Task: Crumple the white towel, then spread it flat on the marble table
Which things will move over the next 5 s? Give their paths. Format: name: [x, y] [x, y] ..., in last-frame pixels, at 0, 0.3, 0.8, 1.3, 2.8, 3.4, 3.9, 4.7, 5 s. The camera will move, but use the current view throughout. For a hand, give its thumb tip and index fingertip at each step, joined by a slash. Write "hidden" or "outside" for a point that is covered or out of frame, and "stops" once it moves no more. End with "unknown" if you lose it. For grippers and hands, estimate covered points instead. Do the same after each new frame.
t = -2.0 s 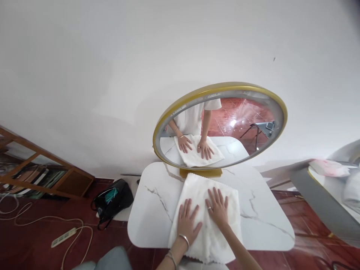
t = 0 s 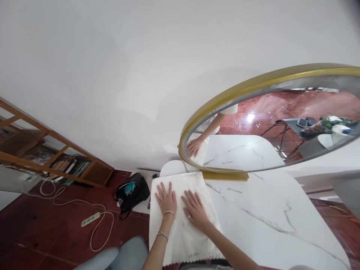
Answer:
white towel: [181, 218] [185, 209] [178, 196] [173, 210] [178, 204] [207, 219] [255, 223] [237, 216] [235, 215]
left hand: [172, 193]/[171, 183] [186, 183]/[187, 173] [178, 174]/[177, 166] [166, 227]/[164, 215] [166, 196]/[159, 187] [191, 218]/[183, 205] [236, 220]/[230, 205] [221, 219]/[219, 206] [217, 219]/[215, 206]
right hand: [186, 209]/[181, 198] [190, 209]/[189, 195] [179, 197]/[179, 181] [178, 215]/[174, 200] [175, 234]/[175, 209] [217, 261]/[210, 234] [267, 247]/[258, 230] [246, 222]/[244, 220] [242, 223]/[239, 221]

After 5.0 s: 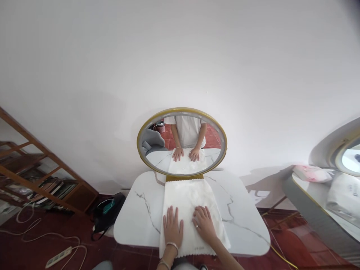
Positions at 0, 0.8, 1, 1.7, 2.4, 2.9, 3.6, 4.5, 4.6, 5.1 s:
white towel: [191, 214] [209, 225] [210, 227] [210, 223] [208, 215] [202, 158] [193, 132] [194, 130] [194, 130] [181, 128]
left hand: [178, 221]/[177, 209] [190, 208]/[190, 202] [184, 195]/[183, 189] [182, 192]/[183, 186] [185, 198]/[189, 196] [172, 147]/[171, 146] [186, 115]/[188, 106] [197, 115]/[199, 109] [196, 115]/[198, 109] [167, 111]/[168, 108]
right hand: [195, 219]/[193, 219] [225, 213]/[221, 213] [228, 197]/[226, 194] [223, 192]/[221, 187] [222, 197]/[222, 189] [236, 157]/[231, 159] [214, 126]/[205, 118] [208, 128]/[212, 118] [210, 127]/[216, 118] [181, 119]/[186, 108]

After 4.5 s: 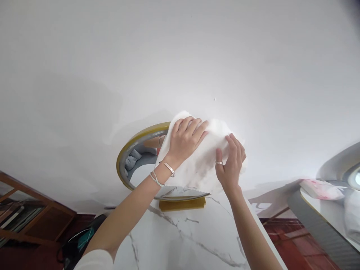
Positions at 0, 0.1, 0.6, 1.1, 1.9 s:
white towel: [200, 154] [199, 153] [182, 152] [200, 160] [198, 200]
left hand: [206, 134]/[208, 123] [205, 133]/[206, 124] [161, 128]/[162, 121] [228, 141]/[227, 136] [200, 191]/[207, 190]
right hand: [221, 151]/[227, 138] [221, 149]/[230, 137] [182, 138]/[188, 122] [227, 153]/[236, 145] [215, 196]/[210, 191]

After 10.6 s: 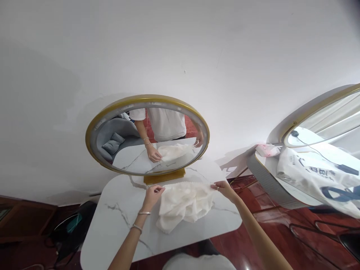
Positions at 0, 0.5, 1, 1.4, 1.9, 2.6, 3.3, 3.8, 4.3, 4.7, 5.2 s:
white towel: [184, 204] [202, 182] [214, 184] [220, 210] [204, 210] [205, 190] [206, 186] [209, 187] [215, 207] [209, 186] [213, 201]
left hand: [165, 187]/[163, 191] [168, 176]/[165, 180] [174, 188]/[167, 185] [176, 175]/[176, 173] [197, 192]/[195, 183] [198, 169]/[197, 163] [199, 166]/[195, 160] [200, 169]/[195, 162] [205, 190]/[200, 179] [201, 170]/[197, 162] [221, 228]/[215, 204]
right hand: [211, 186]/[215, 192] [233, 165]/[230, 164] [255, 173]/[253, 172] [239, 165]/[237, 160] [206, 188]/[205, 180] [203, 170]/[200, 163] [201, 166]/[198, 160] [208, 175]/[206, 166] [221, 212]/[219, 197] [213, 184]/[211, 174] [216, 201]/[215, 188]

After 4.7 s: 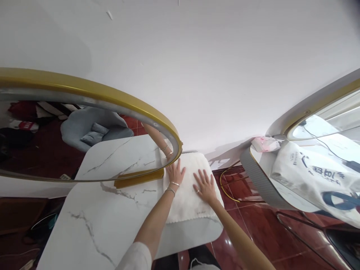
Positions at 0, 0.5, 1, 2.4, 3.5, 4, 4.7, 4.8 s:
white towel: [191, 188] [193, 206] [182, 217] [133, 220] [123, 225] [140, 234] [133, 230] [126, 234]
left hand: [184, 169]/[180, 160] [198, 238]/[194, 211] [180, 228]/[179, 211] [129, 197]/[124, 186] [116, 202]/[108, 194] [137, 224]/[135, 209] [131, 215]/[130, 202] [124, 221]/[121, 208]
right hand: [196, 185]/[194, 174] [197, 205]/[196, 192] [184, 206]/[185, 192] [134, 195]/[133, 184] [123, 199]/[121, 187] [145, 214]/[142, 201] [138, 210]/[137, 197] [131, 213]/[130, 200]

